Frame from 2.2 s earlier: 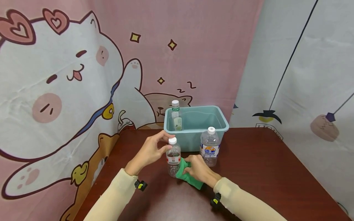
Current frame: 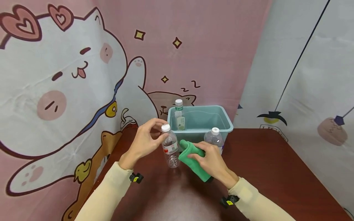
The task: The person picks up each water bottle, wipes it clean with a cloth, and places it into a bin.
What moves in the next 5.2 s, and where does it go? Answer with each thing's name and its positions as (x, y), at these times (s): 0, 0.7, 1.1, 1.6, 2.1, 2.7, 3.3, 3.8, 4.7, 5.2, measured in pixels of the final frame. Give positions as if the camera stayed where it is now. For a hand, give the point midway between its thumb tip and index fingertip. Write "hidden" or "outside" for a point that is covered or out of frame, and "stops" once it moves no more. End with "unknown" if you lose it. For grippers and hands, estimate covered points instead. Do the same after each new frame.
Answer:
small clear bottle with red label: (170, 147) (165, 117) (172, 108) (179, 115) (179, 123) (180, 127) stops
wide clear bottle with blue label: (215, 144) (215, 144) (215, 144) (215, 144) (215, 144) (215, 144) (215, 144) (214, 147) (196, 152) (186, 157)
green cloth: (194, 161) (196, 167) (197, 169) (199, 170) (201, 170) (203, 170) (205, 171) (209, 173) (214, 173) (218, 157)
left hand: (171, 130) (161, 96) (169, 88) (182, 98) (185, 110) (185, 117) (201, 120) (222, 132) (202, 136) (192, 139)
right hand: (193, 151) (194, 158) (196, 159) (197, 161) (199, 161) (202, 161) (203, 162) (208, 164) (212, 164) (221, 149)

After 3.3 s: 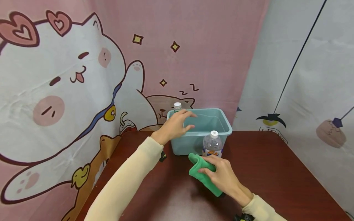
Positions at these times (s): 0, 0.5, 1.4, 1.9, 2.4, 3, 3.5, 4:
wide clear bottle with blue label: (213, 149) (213, 150) (194, 156) (185, 160) stops
green cloth: (204, 175) (208, 177) (213, 176) (217, 160) (202, 160) (193, 157) (195, 159) (202, 174)
left hand: (200, 123) (220, 135) (201, 139) (191, 142) (192, 145) stops
right hand: (202, 165) (206, 167) (211, 168) (220, 152) (203, 150) (195, 146) (195, 154) (197, 165)

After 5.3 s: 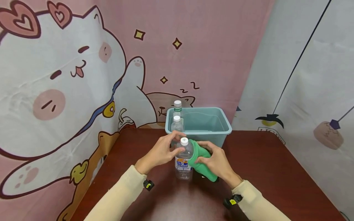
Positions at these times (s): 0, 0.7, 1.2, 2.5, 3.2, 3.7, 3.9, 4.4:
green cloth: (202, 161) (198, 156) (201, 160) (202, 175) (203, 165) (200, 156) (198, 154) (203, 159)
right hand: (198, 151) (195, 148) (198, 152) (197, 168) (199, 157) (196, 146) (193, 145) (198, 153)

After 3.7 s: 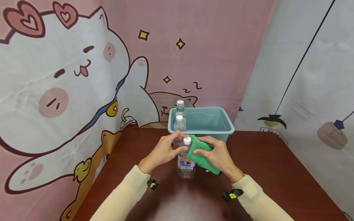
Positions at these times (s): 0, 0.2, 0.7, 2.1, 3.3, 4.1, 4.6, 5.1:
right hand: (198, 145) (196, 145) (201, 153) (200, 151) (203, 143) (204, 141) (196, 145) (198, 152)

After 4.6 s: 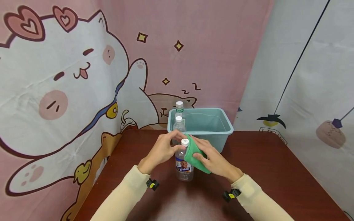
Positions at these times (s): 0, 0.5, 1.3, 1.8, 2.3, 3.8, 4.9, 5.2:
green cloth: (196, 155) (199, 160) (202, 177) (200, 171) (199, 158) (201, 170) (200, 176) (200, 168)
right hand: (195, 146) (197, 153) (196, 171) (197, 162) (196, 150) (196, 164) (195, 169) (196, 159)

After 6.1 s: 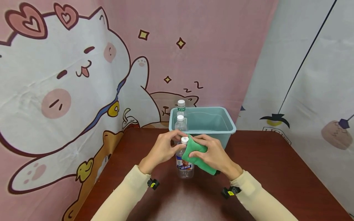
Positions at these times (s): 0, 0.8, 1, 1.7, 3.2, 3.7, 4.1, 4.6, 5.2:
green cloth: (197, 155) (203, 161) (203, 167) (203, 175) (202, 161) (197, 156) (204, 152) (202, 152) (204, 158)
right hand: (194, 147) (199, 154) (198, 161) (197, 170) (198, 151) (193, 146) (201, 143) (198, 142) (199, 152)

